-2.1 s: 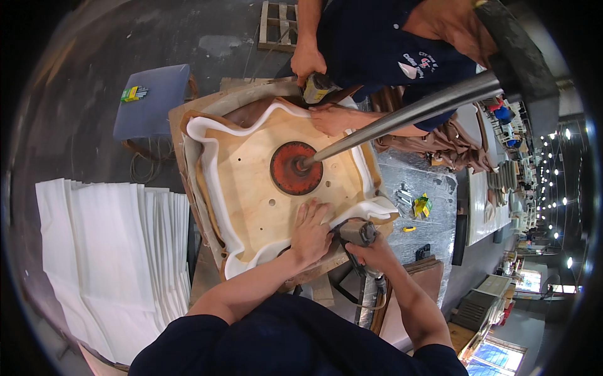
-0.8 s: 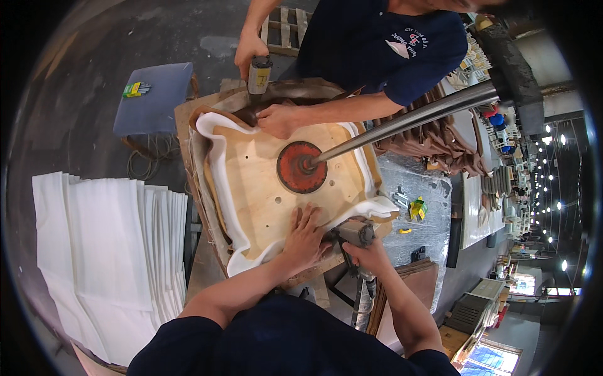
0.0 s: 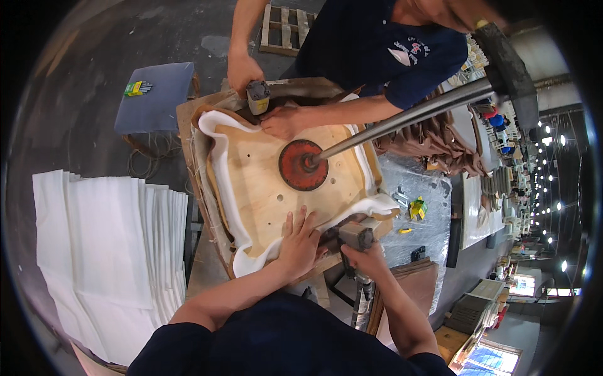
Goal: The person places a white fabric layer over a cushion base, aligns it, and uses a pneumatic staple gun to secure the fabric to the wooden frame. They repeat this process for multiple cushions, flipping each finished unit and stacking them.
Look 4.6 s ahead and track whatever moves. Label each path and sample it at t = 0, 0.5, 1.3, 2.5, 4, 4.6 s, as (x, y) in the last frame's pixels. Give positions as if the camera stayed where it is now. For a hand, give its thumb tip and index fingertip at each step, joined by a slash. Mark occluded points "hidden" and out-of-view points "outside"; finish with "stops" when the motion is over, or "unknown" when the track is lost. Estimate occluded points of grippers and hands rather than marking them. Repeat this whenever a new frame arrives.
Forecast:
grey pneumatic staple gun: (355, 241) (349, 245) (346, 249) (339, 252) (339, 253) (332, 251)
left hand: (324, 247)/(318, 234) (323, 239)/(319, 233) (318, 241)/(313, 233) (312, 245)/(309, 242) (308, 240)/(306, 210) (306, 237)/(306, 211)
right hand: (342, 248)/(346, 227) (337, 253)/(342, 232) (332, 256)/(339, 233) (326, 259)/(332, 239) (324, 259)/(333, 238) (318, 257)/(325, 239)

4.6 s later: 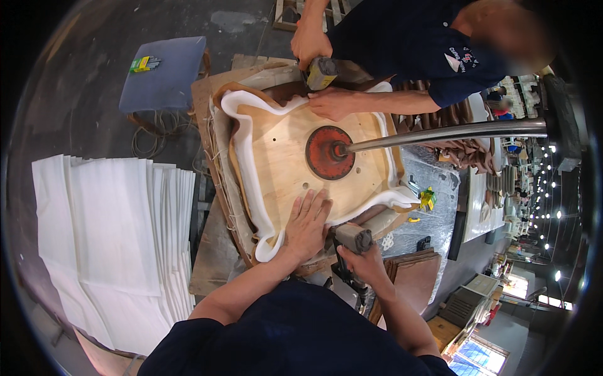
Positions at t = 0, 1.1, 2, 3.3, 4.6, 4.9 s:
grey pneumatic staple gun: (352, 243) (348, 259) (348, 248) (347, 233) stops
seat cushion with plywood base, white padding and brown cover: (320, 169) (319, 162) (320, 167) (320, 156) (320, 161) (320, 161)
left hand: (327, 226)/(329, 200) (319, 233)/(325, 208) (296, 245)/(292, 230) (286, 242)/(287, 220) (234, 223)/(240, 222) (234, 219)/(236, 218)
right hand: (340, 248)/(346, 229) (331, 261)/(348, 238) (332, 254)/(345, 231) (332, 241)/(344, 218) stops

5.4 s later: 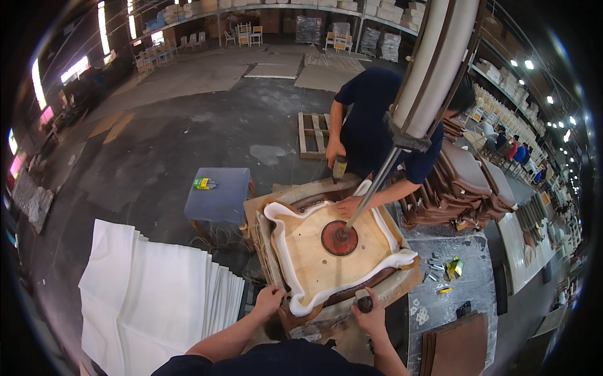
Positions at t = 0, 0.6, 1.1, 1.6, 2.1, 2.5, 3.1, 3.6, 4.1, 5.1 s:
grey pneumatic staple gun: (364, 303) (394, 310) (373, 327) (390, 310) (394, 310) (404, 303) (412, 296) (407, 294) (415, 322) (392, 329)
left hand: (285, 288)/(284, 292) (306, 311)/(296, 312) (315, 301)/(316, 293) (361, 301)/(360, 295) (366, 302)/(361, 297) (367, 302)/(362, 299) (385, 285)/(386, 300) (399, 302)/(404, 303) (409, 333)/(414, 333) (393, 343)/(392, 338)
right hand: (352, 307)/(367, 287) (378, 313)/(391, 296) (359, 329)/(371, 314) (379, 312)/(384, 301) (386, 309)/(384, 304) (399, 299)/(396, 303) (418, 285)/(408, 285) (434, 279)/(411, 280) (436, 309)/(415, 315) (428, 301)/(429, 301)

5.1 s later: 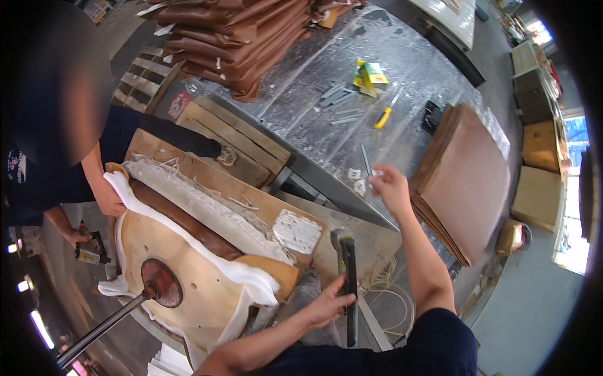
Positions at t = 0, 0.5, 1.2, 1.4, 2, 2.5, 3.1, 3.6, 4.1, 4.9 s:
grey pneumatic staple gun: (346, 268) (370, 284) (387, 309) (395, 306) (337, 365) (329, 337) (290, 317) (265, 298) (259, 299) (255, 295)
strip of metal staples: (367, 162) (386, 297) hidden hidden hidden hidden hidden hidden hidden hidden
left hand: (356, 297)/(357, 275) (377, 299)/(377, 271) (383, 342)/(393, 313) (374, 373)/(374, 329) outside (271, 305)/(256, 292) (255, 290)/(250, 281) (256, 286)/(251, 278) (254, 290)/(253, 283) (231, 296)/(230, 292)
right hand: (372, 179)/(374, 173) (384, 300)/(385, 294) (411, 264)/(369, 281) (444, 242)/(398, 260) (375, 349)/(354, 320) (314, 350)/(319, 319) (285, 327)/(285, 314) (259, 307)/(274, 305) (255, 307)/(268, 307) (249, 306)/(264, 299)

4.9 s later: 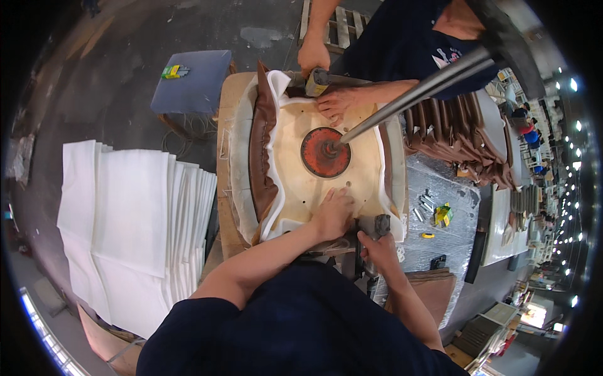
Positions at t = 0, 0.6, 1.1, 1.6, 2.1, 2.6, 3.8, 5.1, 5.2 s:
grey pneumatic staple gun: (372, 232) (369, 239) (365, 247) (337, 238) (330, 235) (374, 249) (366, 235) (358, 233) (358, 234)
left hand: (350, 217)/(347, 214) (304, 236)/(300, 228) (310, 230)/(306, 227) (313, 226)/(308, 225) (312, 226)/(308, 224) (350, 233)/(352, 217) (346, 231)/(346, 221) (334, 230)/(333, 218) (333, 231)/(332, 219)
right hand: (359, 233)/(363, 239) (355, 237)/(362, 236) (349, 247)/(353, 247) (320, 238)/(322, 246) (315, 236)/(318, 240) (362, 246)/(363, 247) (352, 235)/(357, 239) (343, 234)/(349, 240) (342, 236)/(348, 242)

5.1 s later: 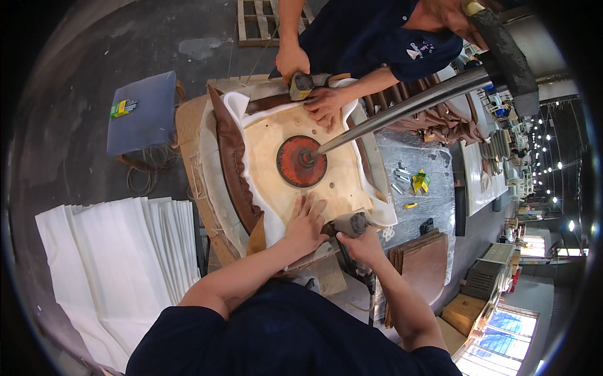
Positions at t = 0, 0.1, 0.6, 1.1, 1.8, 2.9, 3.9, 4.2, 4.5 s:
grey pneumatic staple gun: (351, 229) (351, 231) (349, 233) (343, 236) (340, 236) (341, 249) (390, 222) (389, 218) (392, 216)
left hand: (326, 232)/(322, 221) (325, 233)/(321, 222) (320, 232)/(316, 222) (318, 228)/(316, 218) (316, 232)/(319, 202) (303, 225)/(309, 208) (307, 264)/(309, 238) (307, 265)/(310, 240) (317, 257)/(316, 237)
right hand: (337, 235)/(344, 238) (337, 237)/(344, 241) (334, 237)/(340, 240) (330, 241)/(337, 249) (327, 239)/(332, 246) (328, 250)/(330, 250) (387, 214)/(387, 213) (391, 214)/(390, 215) (389, 195)/(385, 193)

